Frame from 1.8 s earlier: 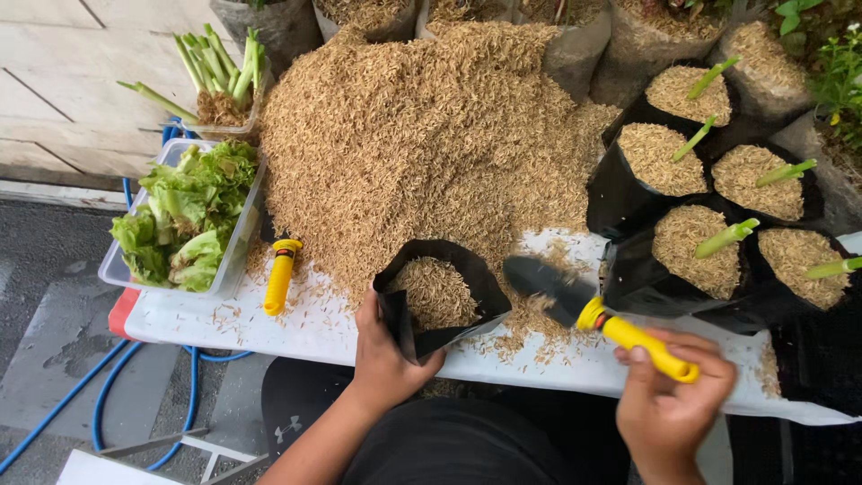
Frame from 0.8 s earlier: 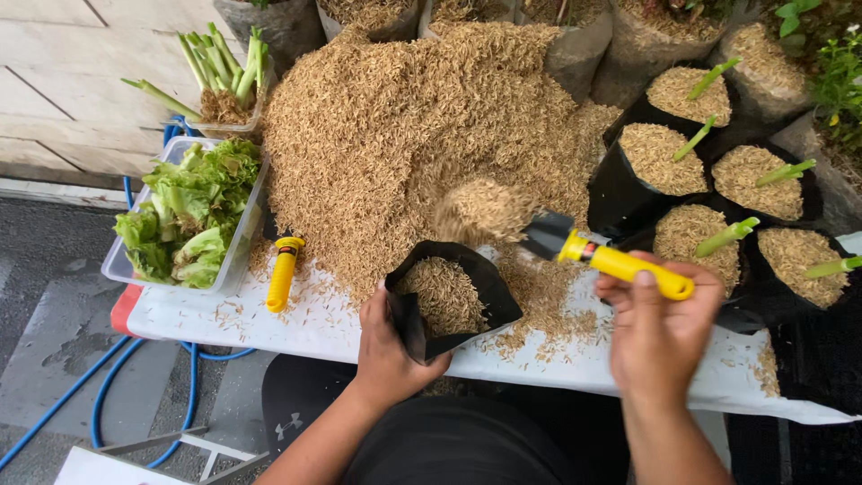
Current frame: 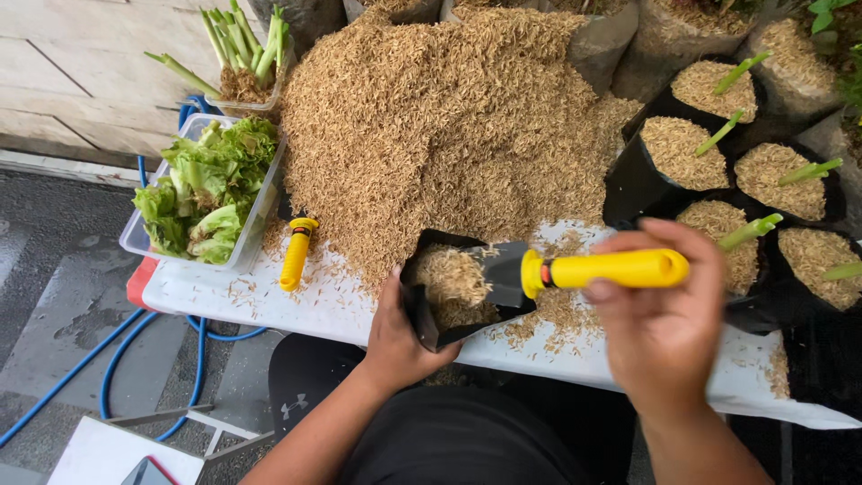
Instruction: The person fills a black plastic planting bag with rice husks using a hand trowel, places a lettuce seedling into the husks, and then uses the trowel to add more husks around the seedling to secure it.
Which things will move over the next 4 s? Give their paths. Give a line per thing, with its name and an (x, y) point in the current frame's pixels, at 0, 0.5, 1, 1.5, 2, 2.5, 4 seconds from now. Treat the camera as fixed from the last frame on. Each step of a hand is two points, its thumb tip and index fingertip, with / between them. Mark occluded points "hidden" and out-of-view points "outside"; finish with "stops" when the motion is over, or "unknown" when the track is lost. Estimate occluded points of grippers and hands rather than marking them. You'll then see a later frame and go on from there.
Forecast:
yellow-handled hand trowel: (536, 273) (535, 292) (544, 282) (620, 317) (544, 335) (488, 284) (591, 283)
black plastic planting bag: (461, 287) (468, 295) (462, 295) (433, 284) (384, 283) (372, 296) (463, 287)
left hand: (459, 340)/(393, 277) (464, 349)/(402, 278) (461, 343)/(400, 273) (439, 329)/(372, 272) (405, 328)/(340, 293) (396, 343)/(319, 310) (463, 341)/(396, 270)
right hand: (594, 284)/(651, 230) (574, 308)/(573, 275) (584, 300)/(609, 274) (626, 355)/(632, 366) (524, 372)/(520, 363) (473, 323)/(476, 308) (654, 269)/(666, 261)

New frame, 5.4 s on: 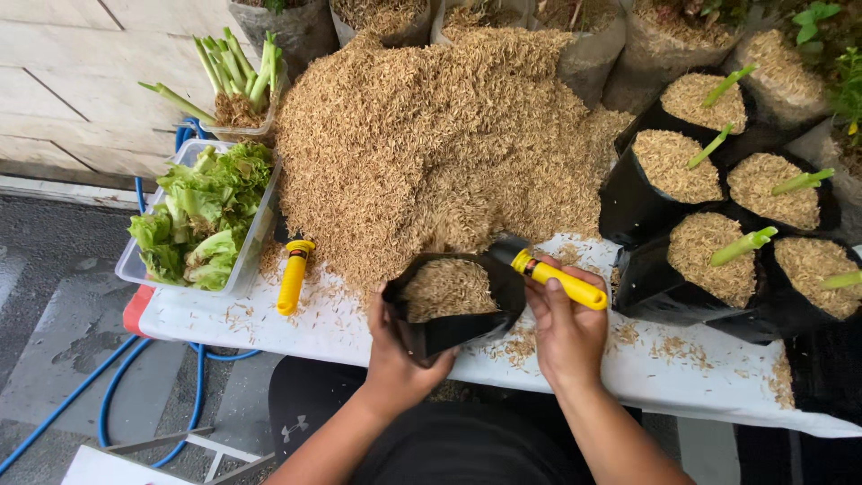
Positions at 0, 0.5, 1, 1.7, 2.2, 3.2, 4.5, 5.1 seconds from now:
yellow-handled hand trowel: (525, 263) (599, 264) (601, 304) (602, 300) (527, 255) (629, 284) (566, 327) (557, 328)
black plastic planting bag: (451, 303) (466, 311) (459, 307) (417, 303) (453, 307) (466, 311) (462, 312) (457, 313)
left hand: (454, 348)/(385, 286) (469, 351)/(419, 283) (466, 357)/(390, 288) (436, 343)/(354, 306) (452, 349)/(386, 289) (470, 369)/(400, 281) (465, 363)/(410, 280) (459, 358)/(399, 285)
right hand: (553, 284)/(568, 273) (647, 289)/(664, 272) (669, 301)/(681, 284) (648, 323)/(672, 318) (554, 273)/(568, 267) (708, 294)/(714, 273) (635, 314)/(670, 298) (618, 315)/(635, 307)

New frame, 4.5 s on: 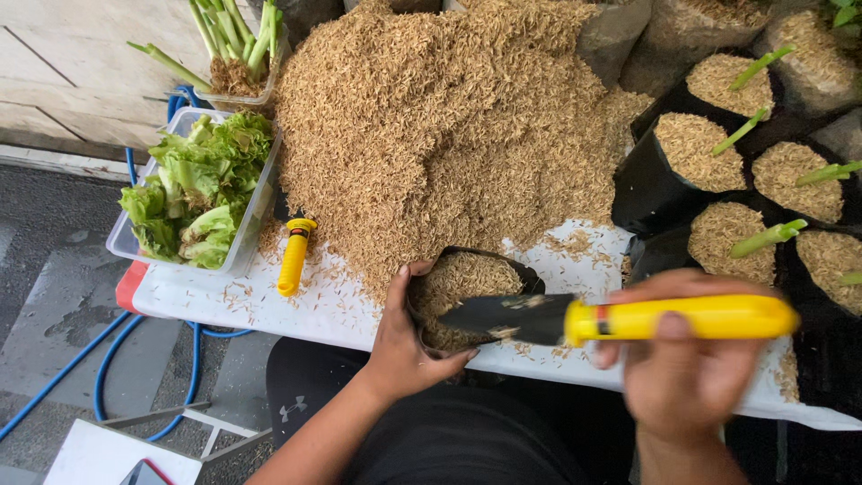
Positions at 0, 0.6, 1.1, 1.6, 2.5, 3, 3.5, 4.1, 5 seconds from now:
yellow-handled hand trowel: (585, 321) (574, 321) (680, 301) (576, 327) (588, 252) (632, 299) (602, 327) (608, 313) (561, 240)
black plastic planting bag: (469, 299) (465, 300) (433, 293) (394, 301) (474, 306) (470, 299) (467, 300) (416, 291) (472, 302)
left hand: (470, 351)/(415, 265) (464, 346)/(406, 270) (441, 334)/(374, 276) (405, 341)/(339, 293) (470, 352)/(416, 276) (475, 350)/(413, 266) (474, 351)/(410, 269) (432, 330)/(364, 279) (474, 347)/(411, 268)
right hand: (661, 310)/(698, 294) (641, 311)/(658, 302) (783, 332)/(801, 323) (628, 335)/(635, 328) (643, 280)/(656, 265) (733, 311)/(741, 288) (686, 356)/(716, 331) (663, 340)/(687, 338) (608, 265)/(620, 257)

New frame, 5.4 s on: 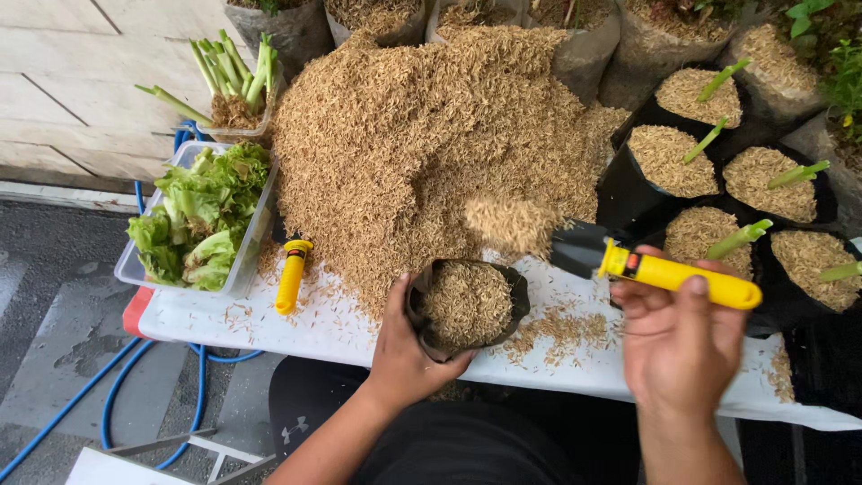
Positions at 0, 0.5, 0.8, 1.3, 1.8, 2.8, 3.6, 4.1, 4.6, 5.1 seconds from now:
yellow-handled hand trowel: (617, 260) (602, 314) (601, 304) (531, 305) (516, 295) (651, 290) (515, 253) (582, 256) (585, 313) (542, 318)
black plastic planting bag: (465, 307) (465, 305) (464, 306) (467, 314) (460, 309) (438, 300) (450, 307) (462, 309) (460, 302) (456, 305)
left hand: (472, 354)/(404, 280) (471, 352)/(402, 279) (473, 352)/(405, 281) (476, 359)/(411, 282) (470, 357)/(407, 277) (446, 341)/(389, 281) (453, 346)/(404, 285) (470, 356)/(409, 276) stops
right hand: (688, 281)/(700, 263) (696, 311)/(725, 289) (701, 293)/(748, 268) (565, 280)/(606, 251) (556, 276)/(594, 250) (730, 332)/(757, 338) (535, 281)/(535, 268) (633, 285)/(649, 273) (668, 314)/(686, 299) (601, 331)/(657, 311)

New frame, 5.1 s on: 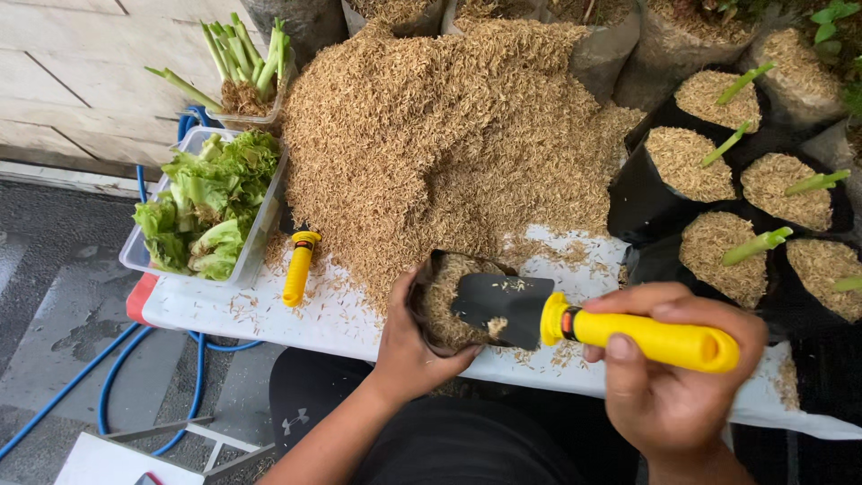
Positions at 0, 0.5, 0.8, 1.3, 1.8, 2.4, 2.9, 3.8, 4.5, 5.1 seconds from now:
yellow-handled hand trowel: (559, 319) (538, 313) (579, 300) (553, 329) (578, 311) (656, 312) (590, 340) (535, 249) (628, 291) (625, 324)
black plastic planting bag: (463, 302) (462, 301) (468, 301) (471, 307) (469, 300) (445, 294) (412, 304) (472, 310) (472, 297) (469, 297)
left hand: (479, 349)/(416, 270) (476, 352)/(420, 269) (475, 347)/(418, 269) (477, 350)/(424, 275) (474, 349)/(420, 271) (453, 336)/(397, 274) (430, 338)/(367, 291) (470, 345)/(424, 284) (481, 339)/(423, 269) (476, 342)/(419, 271)
right hand: (619, 335)/(679, 317) (587, 307)/(637, 298) (659, 293)/(722, 287) (606, 309)/(662, 297) (663, 294)/(719, 290) (767, 340)/(811, 338) (648, 357)/(665, 354) (570, 276)/(586, 270) (732, 317)/(750, 304) (692, 398)/(762, 393)

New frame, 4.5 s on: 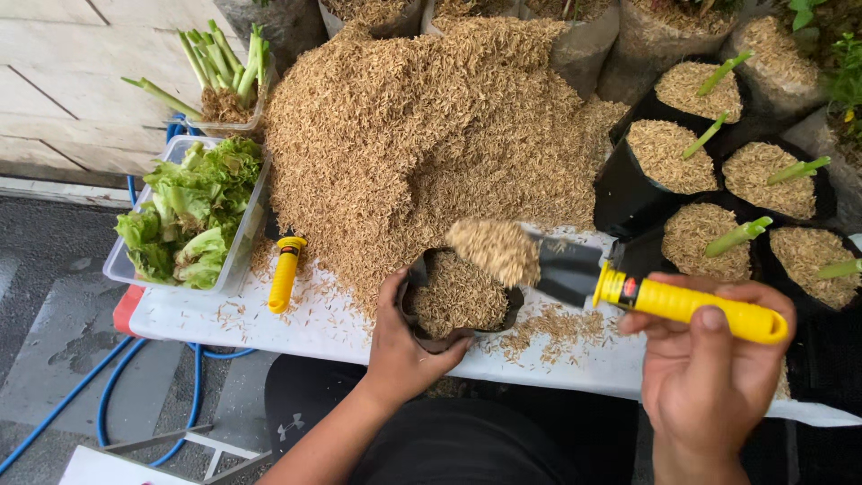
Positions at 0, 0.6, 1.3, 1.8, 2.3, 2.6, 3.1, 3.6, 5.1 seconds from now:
yellow-handled hand trowel: (610, 286) (605, 319) (552, 287) (564, 264) (579, 253) (560, 257) (519, 268) (570, 268) (532, 263)
black plastic planting bag: (458, 296) (455, 297) (433, 303) (424, 311) (428, 310) (429, 311) (428, 313) (422, 315) (454, 309)
left hand: (469, 339)/(408, 271) (464, 342)/(405, 273) (442, 342)/(387, 284) (436, 346)/(379, 289) (436, 346)/(381, 289) (438, 346)/(384, 288) (438, 347)/(382, 292) (433, 348)/(378, 293) (455, 348)/(406, 287)
right hand: (712, 309)/(731, 295) (672, 392)/(740, 385) (542, 341)/(542, 334) (548, 318)/(551, 308) (563, 300)/(566, 294) (544, 307)/(541, 297) (505, 321)/(502, 308) (551, 324)/(556, 314) (565, 299)/(584, 291)

